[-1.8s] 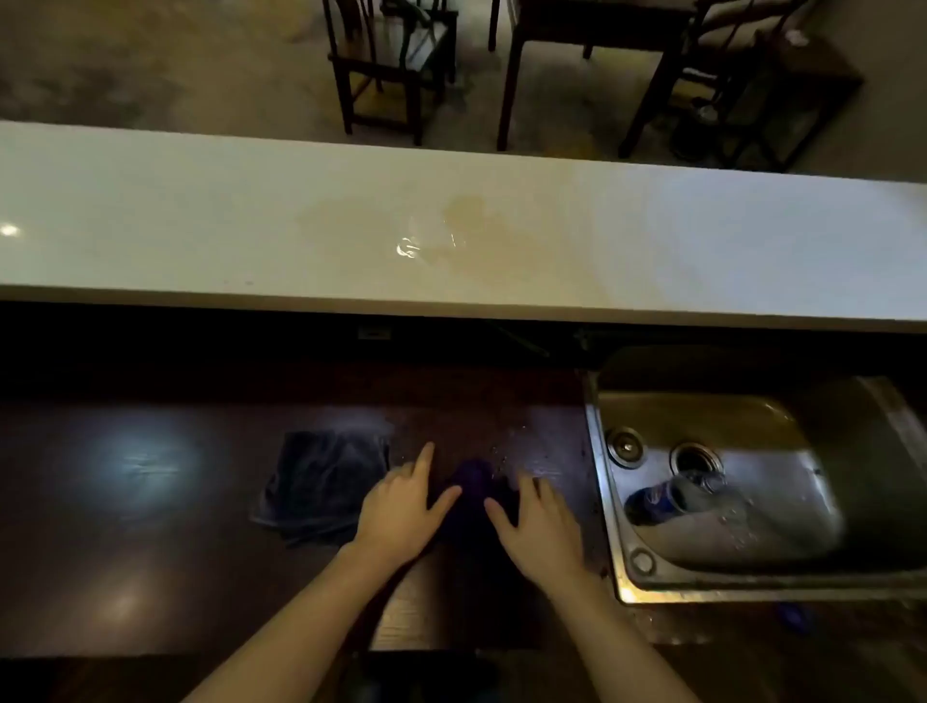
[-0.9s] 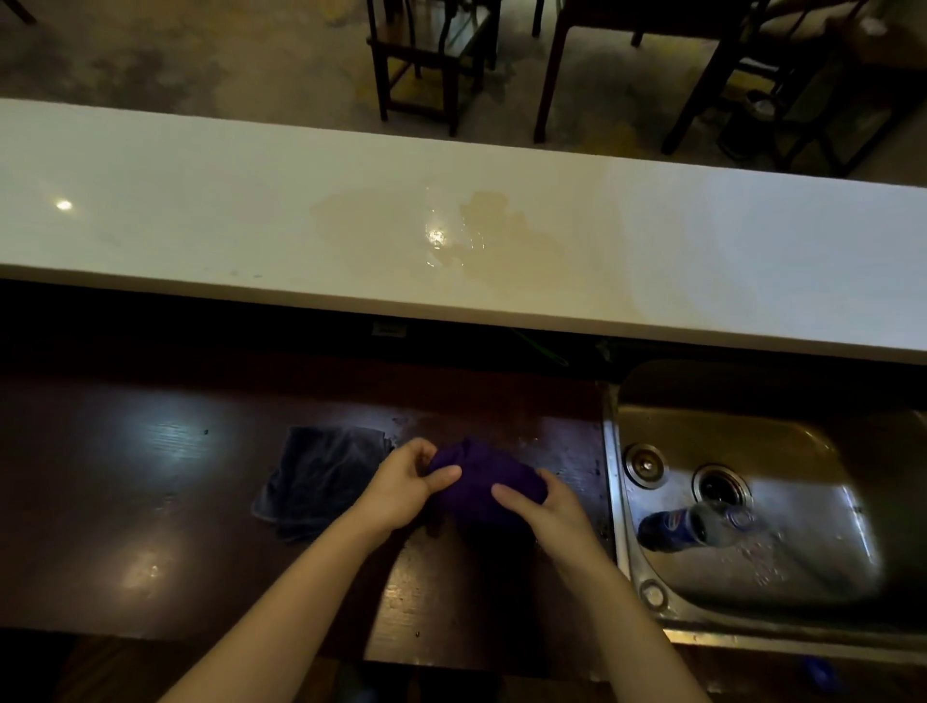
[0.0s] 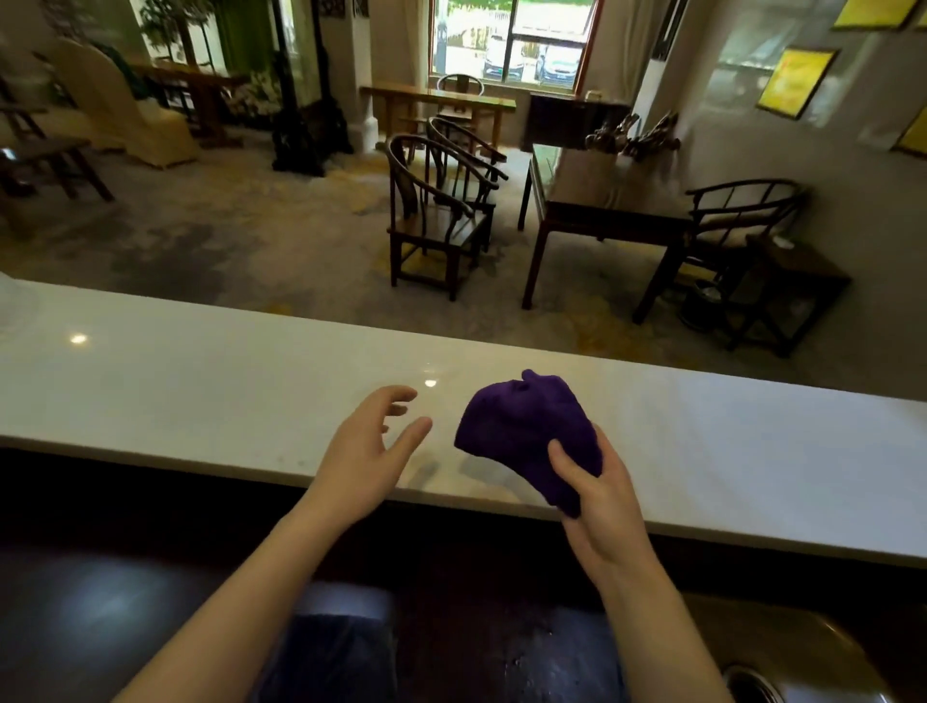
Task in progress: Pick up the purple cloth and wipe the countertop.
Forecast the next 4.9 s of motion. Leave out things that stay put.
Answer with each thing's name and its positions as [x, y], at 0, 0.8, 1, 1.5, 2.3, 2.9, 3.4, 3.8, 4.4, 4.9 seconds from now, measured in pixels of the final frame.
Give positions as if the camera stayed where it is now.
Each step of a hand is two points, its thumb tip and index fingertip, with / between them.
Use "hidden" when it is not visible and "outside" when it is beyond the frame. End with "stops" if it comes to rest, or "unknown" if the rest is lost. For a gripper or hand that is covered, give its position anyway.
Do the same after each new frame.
purple cloth: [530, 433] [574, 448] [503, 432] [363, 413] [575, 413] [496, 364] [366, 368] [303, 407] [437, 424] [563, 403]
left hand: [428, 418]/[420, 393] [332, 441]/[318, 429] [325, 444]/[319, 423] [322, 443]/[318, 412] [320, 445]/[319, 413] [319, 443]/[318, 412] [297, 448]/[288, 432] [266, 446]/[262, 425] [287, 451]/[284, 434] [313, 453]/[301, 440]
right hand: [549, 443]/[551, 411] [548, 491]/[567, 462] [470, 467]/[497, 438] [330, 453]/[339, 426] [561, 442]/[565, 427] [470, 382]/[478, 370] [344, 397]/[347, 379] [296, 444]/[287, 427] [442, 462]/[431, 451] [555, 427]/[549, 416]

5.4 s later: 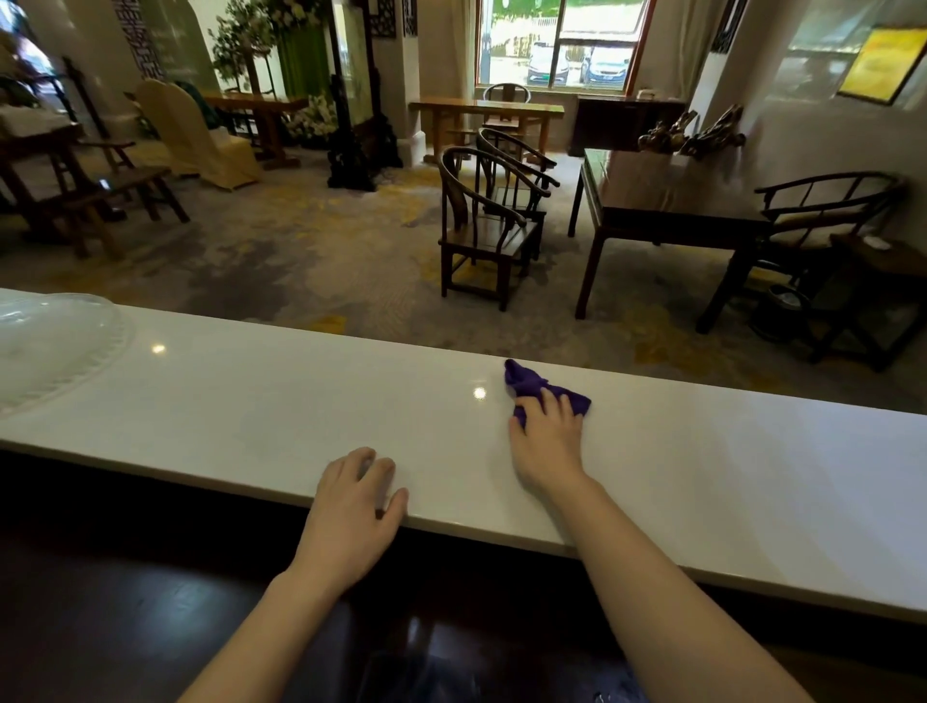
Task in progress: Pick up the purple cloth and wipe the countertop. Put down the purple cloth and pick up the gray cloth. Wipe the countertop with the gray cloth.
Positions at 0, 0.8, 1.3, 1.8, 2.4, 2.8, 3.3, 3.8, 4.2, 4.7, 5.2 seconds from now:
purple cloth: [542, 394] [468, 441] [585, 467] [596, 584] outside outside outside outside outside hidden hidden
gray cloth: [420, 681] [420, 681] [420, 681] [420, 681] [420, 681] [420, 681] [420, 681] outside outside [442, 575] [537, 487]
left hand: [400, 494]/[390, 474] [400, 493]/[389, 473] [400, 488]/[389, 475] [512, 479]/[504, 468] outside/[528, 678] outside outside/[442, 686] outside/[350, 691] [385, 680]/[385, 675] [397, 521]/[407, 520] [477, 428]/[473, 394]
right hand: [516, 413]/[520, 398] [475, 467]/[469, 445] [565, 479]/[570, 451] [613, 451]/[595, 438] outside/[572, 699] outside [514, 702]/[522, 663] outside/[445, 655] [418, 695]/[423, 692] [462, 561]/[453, 531] [590, 438]/[565, 423]

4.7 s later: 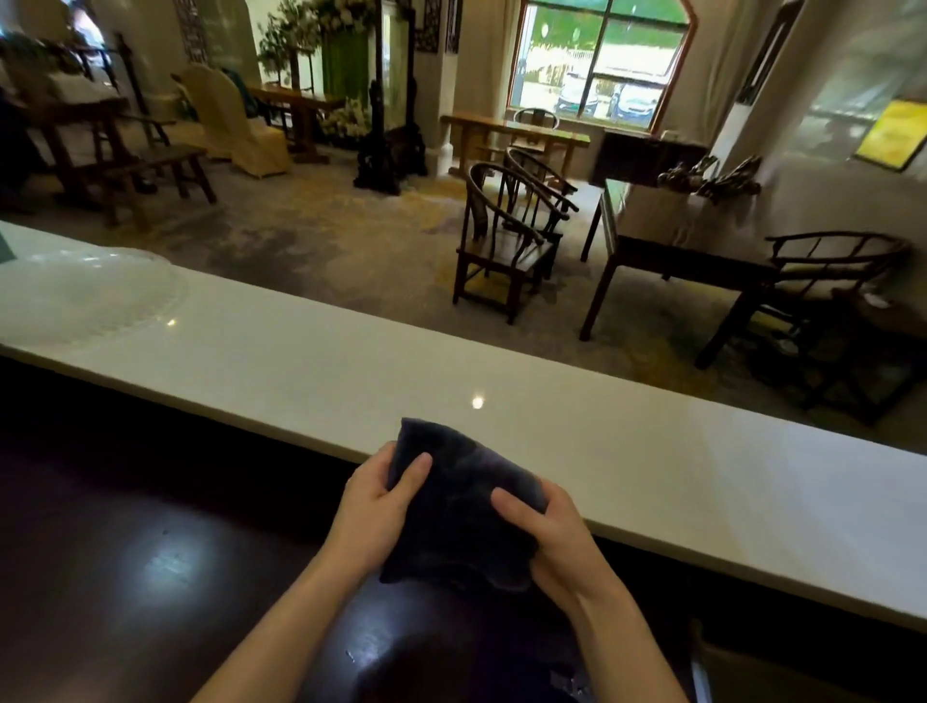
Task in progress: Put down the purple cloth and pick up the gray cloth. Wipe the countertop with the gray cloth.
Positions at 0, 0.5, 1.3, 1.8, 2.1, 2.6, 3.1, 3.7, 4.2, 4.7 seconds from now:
gray cloth: [461, 507] [565, 432] [708, 486] [578, 457] [516, 440] [570, 441] [687, 452] [610, 403] [500, 390] [490, 423]
left hand: [430, 455]/[436, 458] [514, 374]/[508, 354] [458, 456]/[435, 429] [457, 458]/[434, 434] [451, 461]/[432, 429] [457, 460]/[434, 433] [459, 458]/[438, 429] [457, 458]/[437, 427] [461, 457]/[438, 430] [440, 466]/[427, 423]
right hand: [483, 491]/[473, 474] [601, 397]/[583, 383] [649, 496]/[656, 459] [514, 472]/[524, 433] [458, 470]/[461, 432] [543, 478]/[532, 434] [647, 457]/[646, 431] [560, 402]/[565, 384] [451, 409]/[452, 389] [458, 473]/[445, 433]

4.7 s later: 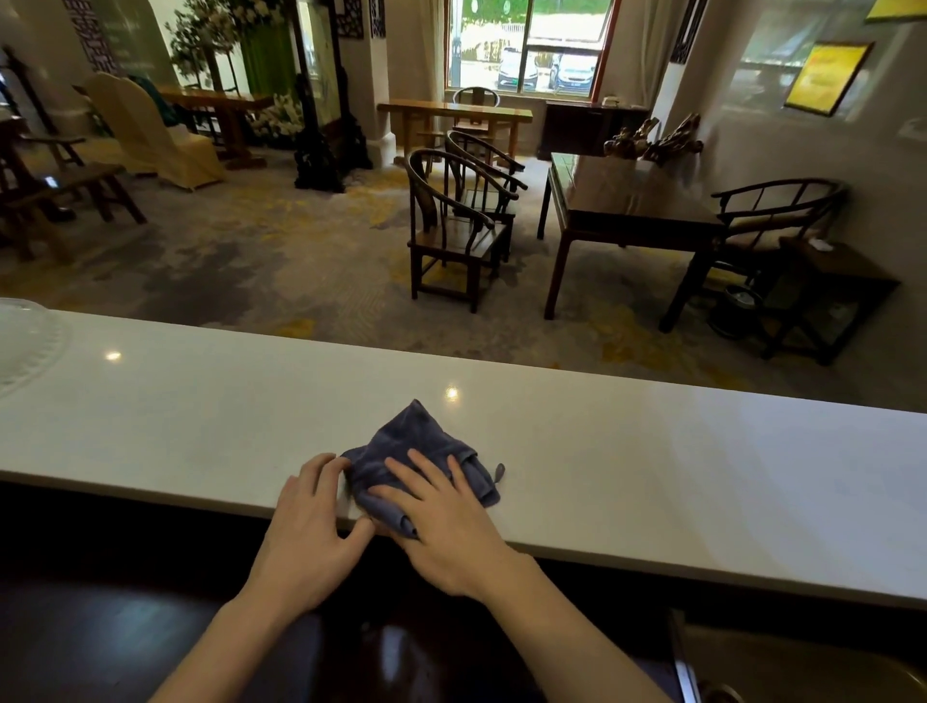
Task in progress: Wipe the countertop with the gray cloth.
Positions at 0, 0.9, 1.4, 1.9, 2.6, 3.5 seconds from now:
gray cloth: [416, 464] [626, 454] [459, 428] [392, 467] [419, 553] outside
left hand: [367, 519]/[351, 468] [380, 508]/[355, 469] [366, 498]/[347, 463] [371, 478]/[348, 437] [381, 488]/[372, 489] outside/[317, 700]
right hand: [392, 522]/[374, 475] [584, 452]/[584, 428] [408, 450]/[412, 421] [389, 456]/[364, 469] [447, 513]/[434, 493] outside

